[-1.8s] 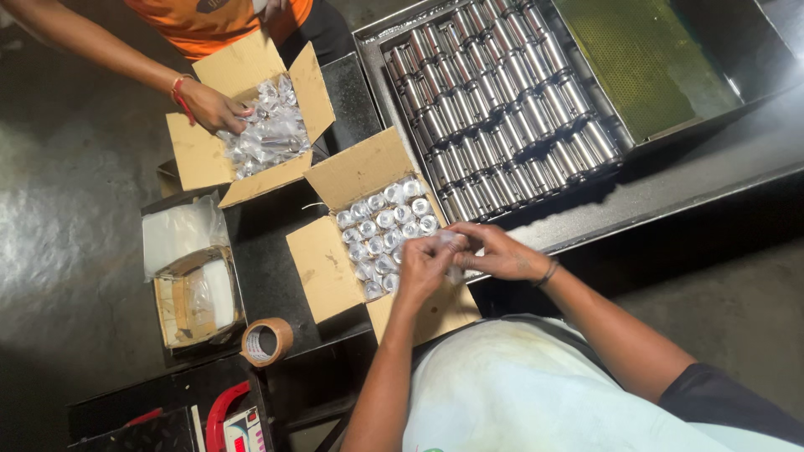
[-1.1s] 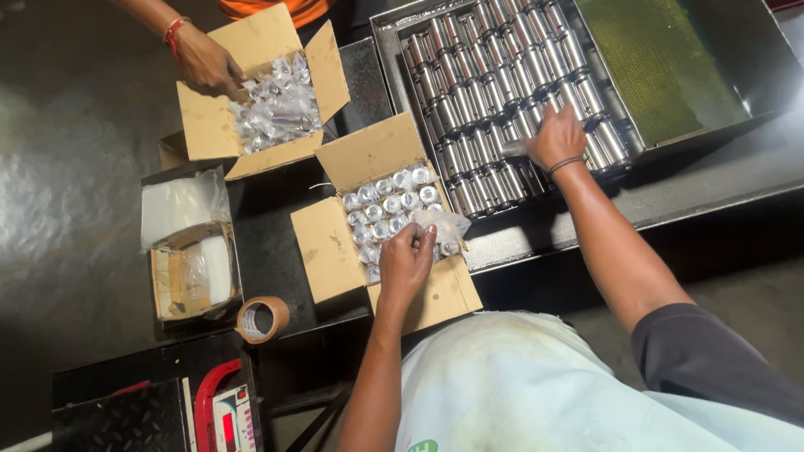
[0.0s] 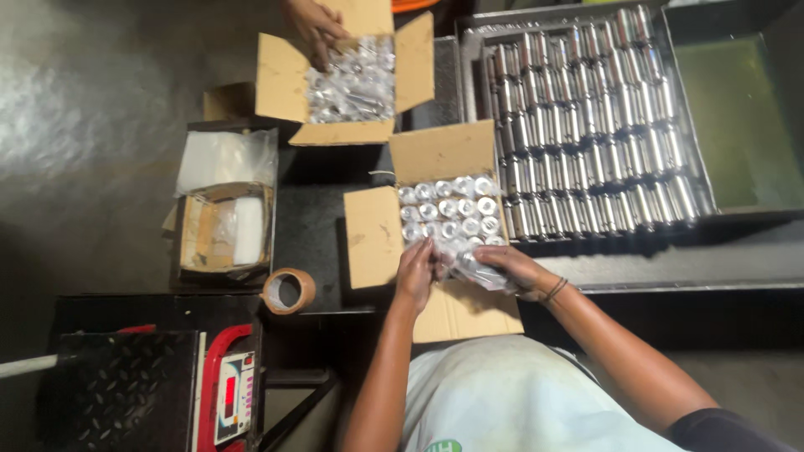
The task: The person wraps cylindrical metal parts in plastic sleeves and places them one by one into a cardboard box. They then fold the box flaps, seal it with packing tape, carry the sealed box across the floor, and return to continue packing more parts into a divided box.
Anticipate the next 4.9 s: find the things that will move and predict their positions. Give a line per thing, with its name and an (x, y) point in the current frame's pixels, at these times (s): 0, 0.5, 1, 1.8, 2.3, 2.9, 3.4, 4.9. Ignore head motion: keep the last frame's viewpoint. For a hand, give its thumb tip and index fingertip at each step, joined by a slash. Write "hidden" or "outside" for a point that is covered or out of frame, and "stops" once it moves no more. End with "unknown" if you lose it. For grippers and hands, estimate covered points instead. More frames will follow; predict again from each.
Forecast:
white cardboard box printed Bajaj Motors: (450, 226) (450, 226) (444, 224) (423, 282) (426, 282) (431, 281) (437, 281) (444, 277)
roll of brown packing tape: (289, 291) (289, 291) (289, 291) (289, 291) (289, 291) (289, 291) (289, 291) (443, 220)
left hand: (428, 238)/(434, 249) (400, 293)/(395, 303) (432, 266)/(430, 281) (397, 283)/(336, 249) (412, 264)/(413, 253) (423, 261)/(424, 236) (431, 252)/(431, 234) (466, 279)/(451, 261)
right hand: (477, 250)/(465, 251) (473, 171)/(475, 163) (537, 269)/(521, 256) (451, 224)/(451, 204) (429, 304)/(428, 266) (529, 228)/(519, 229) (509, 289)/(510, 246) (467, 246)/(463, 236)

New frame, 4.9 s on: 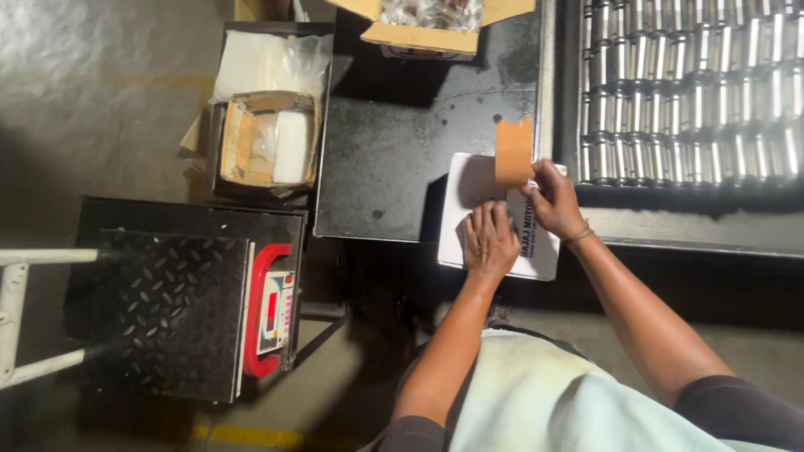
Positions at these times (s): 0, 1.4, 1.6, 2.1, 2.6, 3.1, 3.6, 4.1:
roll of brown packing tape: (513, 153) (503, 206) (504, 208) (498, 210) (483, 331) (460, 304) (482, 299) (481, 294)
left hand: (516, 222)/(502, 203) (525, 236)/(487, 221) (523, 236)/(485, 221) (523, 235)/(490, 221) (486, 321)/(482, 322) (475, 278)/(457, 274) (487, 276)/(472, 279) (444, 301)/(438, 302)
right hand: (522, 188)/(520, 177) (495, 135)/(494, 125) (489, 157)/(492, 152) (470, 151)/(480, 146) (445, 165)/(472, 167) (443, 171)/(462, 159) (473, 297)/(478, 281) (477, 267)/(465, 275)

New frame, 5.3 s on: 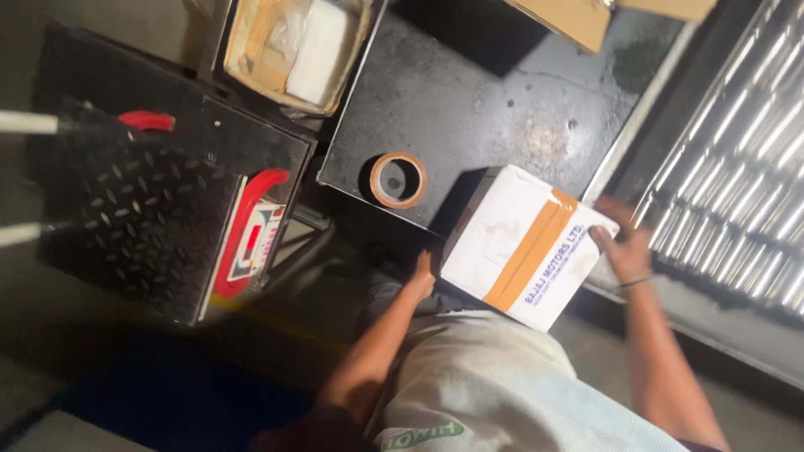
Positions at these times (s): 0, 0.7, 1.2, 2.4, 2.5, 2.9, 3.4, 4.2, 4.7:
white cardboard box printed Bajaj Motors: (525, 246) (239, 256) (99, 262) (99, 262) (99, 262) (112, 254) (140, 237) (442, 284) (518, 210)
left hand: (440, 248)/(439, 250) (298, 302)/(282, 282) (268, 295)/(270, 296) (135, 305)/(139, 300) (112, 303)/(125, 282) (93, 262)/(112, 240) (136, 255)/(160, 226) (373, 270)/(392, 260) (416, 193)/(419, 190)
right hand: (603, 218)/(611, 204) (366, 109)/(357, 115) (324, 175)/(330, 168) (240, 134)/(229, 127) (209, 141)/(202, 132) (199, 120)/(198, 128) (201, 136)/(211, 137) (516, 232)/(502, 227) (600, 201)/(594, 195)

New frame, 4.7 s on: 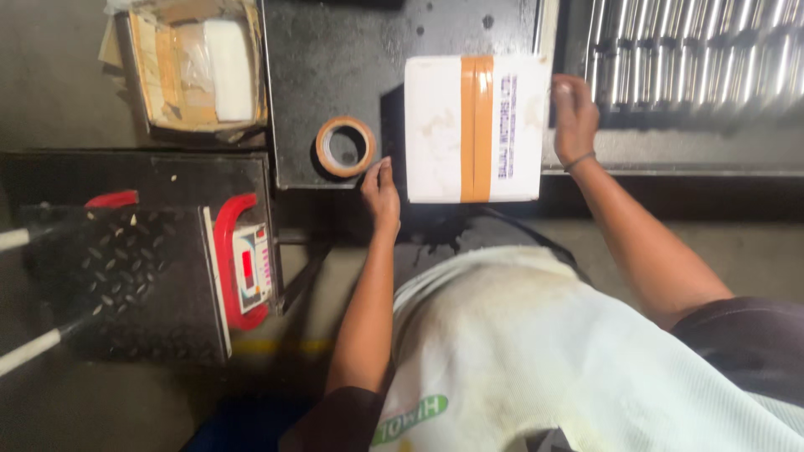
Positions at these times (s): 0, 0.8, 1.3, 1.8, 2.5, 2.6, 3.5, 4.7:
left hand: (387, 164)/(390, 161) (366, 251)/(371, 246) (359, 267)/(366, 261) (386, 231)/(388, 228) (452, 201)/(442, 172) (451, 194)/(444, 173) (464, 201)/(457, 157) (455, 203)/(452, 165)
right hand: (562, 89)/(555, 86) (480, 172)/(483, 182) (476, 166)/(466, 178) (515, 121)/(508, 147) (469, 160)/(461, 154) (459, 161)/(456, 155) outside outside

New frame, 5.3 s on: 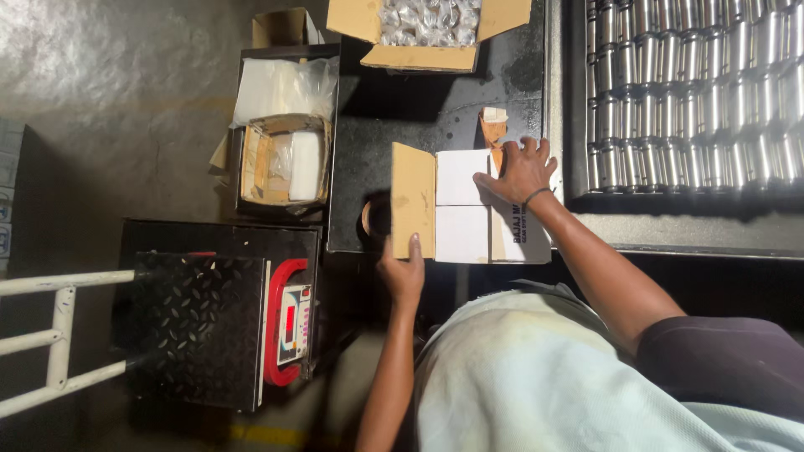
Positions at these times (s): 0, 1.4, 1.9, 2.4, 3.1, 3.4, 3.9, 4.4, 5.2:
left hand: (417, 237)/(408, 233) (440, 236)/(436, 244) (443, 222)/(428, 198) (424, 308)/(447, 290) (429, 306)/(444, 290) (435, 300)/(444, 287) (437, 307)/(442, 289) (453, 268)/(435, 239) (405, 214)/(399, 207)
right hand: (478, 179)/(503, 146) (598, 156)/(571, 143) (539, 120)/(554, 108) (526, 114)/(535, 122) (491, 149)/(488, 150) (442, 281)/(438, 238) (505, 273)/(499, 238) (554, 99)/(545, 101) (487, 264)/(504, 208)

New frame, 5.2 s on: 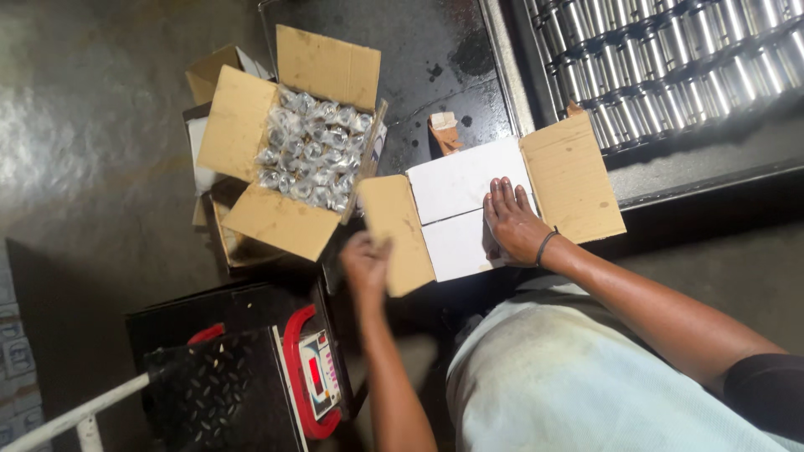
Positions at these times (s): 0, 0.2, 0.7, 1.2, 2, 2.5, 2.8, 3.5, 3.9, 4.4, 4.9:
roll of brown packing tape: (366, 258) (366, 258) (366, 258) (366, 258) (366, 258) (366, 258) (366, 258) (406, 237) (491, 213) (472, 208) (495, 227)
left hand: (397, 234)/(389, 228) (481, 207)/(463, 198) (481, 208)/(469, 187) (493, 211)/(474, 184) (475, 206)/(476, 184) (498, 247)/(479, 200) (496, 241)/(486, 199) (505, 267)/(470, 206) (507, 230)/(497, 227) (508, 230)/(478, 226) (512, 250)/(493, 231)
right hand: (493, 256)/(494, 195) (500, 250)/(491, 195) (509, 237)/(489, 184) (453, 123)/(476, 107) (539, 277)/(509, 268) (498, 278)/(491, 264) (523, 292)/(513, 288) (445, 237)/(433, 215) (501, 221)/(508, 178) (456, 164)/(456, 158) (482, 188)/(485, 193)

